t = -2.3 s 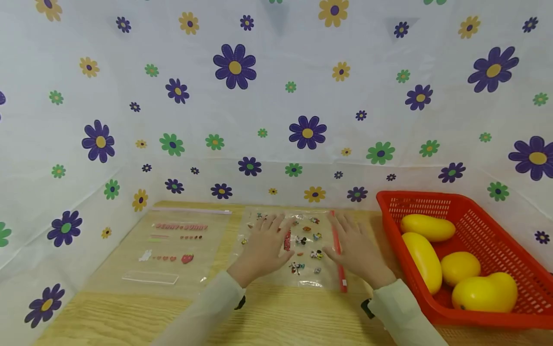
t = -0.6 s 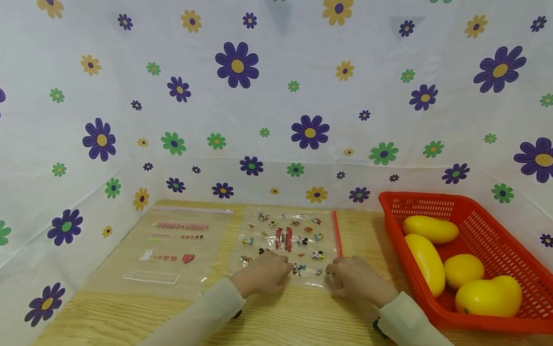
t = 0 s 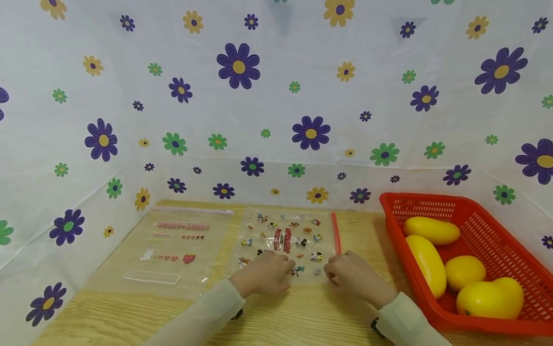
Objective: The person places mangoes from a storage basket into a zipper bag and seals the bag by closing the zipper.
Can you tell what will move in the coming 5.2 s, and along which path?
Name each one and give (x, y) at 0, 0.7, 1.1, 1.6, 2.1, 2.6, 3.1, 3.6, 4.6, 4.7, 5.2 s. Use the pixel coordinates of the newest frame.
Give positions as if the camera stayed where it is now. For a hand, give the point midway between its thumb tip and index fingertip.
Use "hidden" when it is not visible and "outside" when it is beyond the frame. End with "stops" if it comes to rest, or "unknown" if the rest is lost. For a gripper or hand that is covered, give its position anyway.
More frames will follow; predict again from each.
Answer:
clear cartoon-print bag with red zipper: (289, 247) (282, 244) (279, 245) (283, 245) (287, 245) (286, 241) (278, 249) (285, 250) (278, 258) stops
left hand: (280, 271) (290, 261) (285, 259) (276, 256) (264, 272) (278, 268) (300, 267) (294, 264) (292, 268) (293, 265) (290, 259)
right hand: (318, 274) (308, 263) (314, 259) (320, 253) (311, 248) (305, 246) (304, 248) (307, 250) stops

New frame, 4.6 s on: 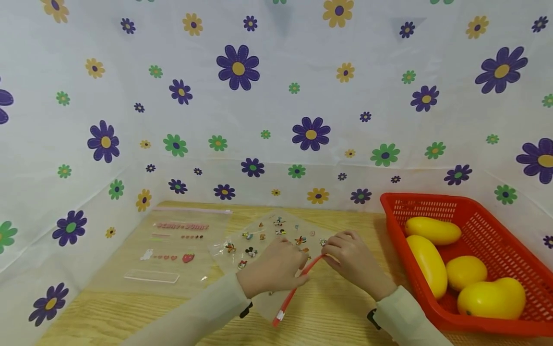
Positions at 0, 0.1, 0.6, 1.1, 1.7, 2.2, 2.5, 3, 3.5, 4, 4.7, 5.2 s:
clear cartoon-print bag with red zipper: (278, 259) (278, 258) (277, 255) (278, 255) (283, 251) (277, 251) (277, 249) (278, 256) (275, 257) (275, 256) (277, 251) (274, 247)
left hand: (293, 269) (293, 266) (290, 260) (294, 263) (289, 249) (295, 249) (297, 253) (286, 242) (284, 239) (284, 238) (281, 230) (275, 220)
right hand: (312, 252) (311, 251) (309, 255) (309, 254) (310, 246) (312, 238) (314, 229) (311, 235) (303, 263) (295, 282) (307, 280) (308, 277)

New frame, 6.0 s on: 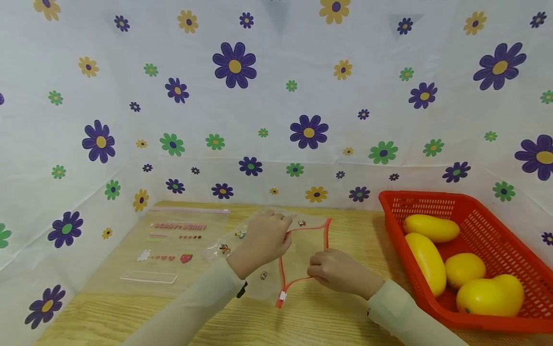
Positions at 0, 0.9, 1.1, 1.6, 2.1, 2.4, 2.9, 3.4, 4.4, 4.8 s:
clear cartoon-print bag with red zipper: (267, 252) (264, 256) (258, 257) (251, 254) (250, 256) (250, 256) (250, 256) stops
left hand: (281, 225) (280, 234) (278, 231) (267, 231) (267, 234) (266, 233) (267, 232) (268, 233) (272, 234) (273, 233)
right hand: (301, 270) (303, 269) (300, 268) (296, 263) (295, 264) (293, 258) (303, 239) (330, 225) (384, 219) (396, 223)

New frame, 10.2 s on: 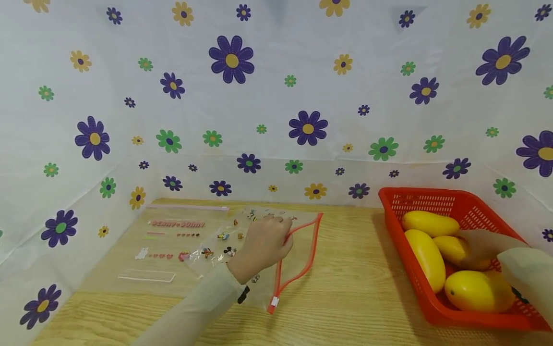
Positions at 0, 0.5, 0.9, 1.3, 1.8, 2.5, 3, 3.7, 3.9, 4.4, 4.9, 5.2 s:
yellow mango: hidden hidden hidden (457, 232) (442, 218) (404, 216) (383, 215) (355, 230) (347, 235) (330, 245) (319, 247) (318, 245)

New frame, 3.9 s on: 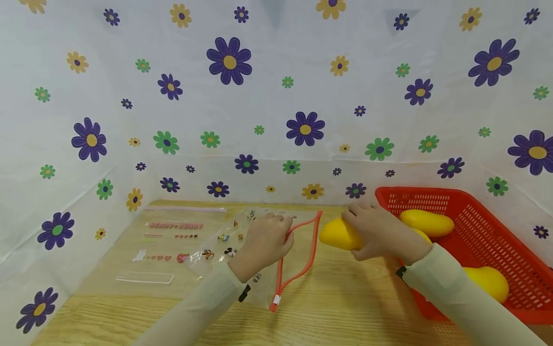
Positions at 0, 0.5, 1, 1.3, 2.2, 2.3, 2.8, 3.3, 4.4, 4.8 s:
yellow mango: (345, 234) (328, 244) (318, 246) (316, 245) (306, 253) (306, 253) (300, 257) (298, 258) (295, 254) (295, 254)
right hand: (336, 233) (321, 242) (311, 243) (310, 243) (300, 249) (298, 250) (294, 254) (292, 255) (312, 248) (329, 234)

